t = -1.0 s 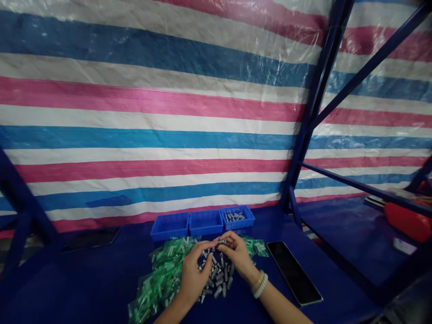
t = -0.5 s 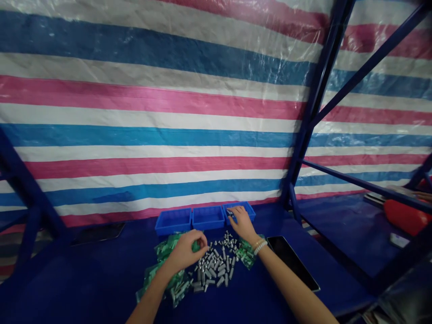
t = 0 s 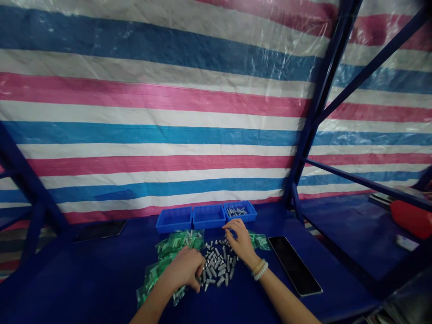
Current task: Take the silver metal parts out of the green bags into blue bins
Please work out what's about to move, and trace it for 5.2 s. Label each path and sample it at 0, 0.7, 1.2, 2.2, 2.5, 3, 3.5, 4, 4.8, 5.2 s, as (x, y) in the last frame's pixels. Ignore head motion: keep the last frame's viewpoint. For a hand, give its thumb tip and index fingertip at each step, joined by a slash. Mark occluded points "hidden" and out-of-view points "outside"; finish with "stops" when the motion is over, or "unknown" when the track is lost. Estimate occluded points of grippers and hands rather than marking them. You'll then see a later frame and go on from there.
small silver metal part: hidden (204, 246) (219, 241) (231, 212) hidden hidden hidden hidden hidden hidden
small silver metal part: hidden hidden hidden hidden hidden (201, 249) (219, 242) (218, 238) (233, 210) hidden
left hand: (200, 294)/(198, 279) (204, 249)/(210, 250) (217, 245)/(216, 246) (197, 232)/(201, 231) (200, 251)/(202, 250) (202, 253)/(206, 254) (216, 247)/(218, 246) (215, 245)/(215, 239) (201, 237)/(206, 234) (202, 255)/(206, 250)
right hand: (228, 230)/(223, 230) (225, 235)/(222, 230) (219, 244)/(218, 241) (233, 214)/(229, 211) (231, 220)/(228, 214) (223, 238)/(219, 236) (218, 245)/(218, 242) (220, 243)/(223, 239) (232, 213)/(229, 207) (226, 230)/(221, 228)

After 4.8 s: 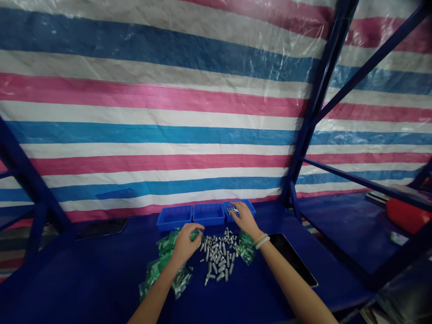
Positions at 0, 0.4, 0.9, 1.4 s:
left hand: (200, 234)/(205, 231) (201, 252)/(206, 246) (204, 245)/(206, 250) (203, 236)/(206, 240)
right hand: (231, 211)/(228, 205) (225, 227)/(220, 225) (224, 231)/(219, 226) (220, 236)/(215, 232)

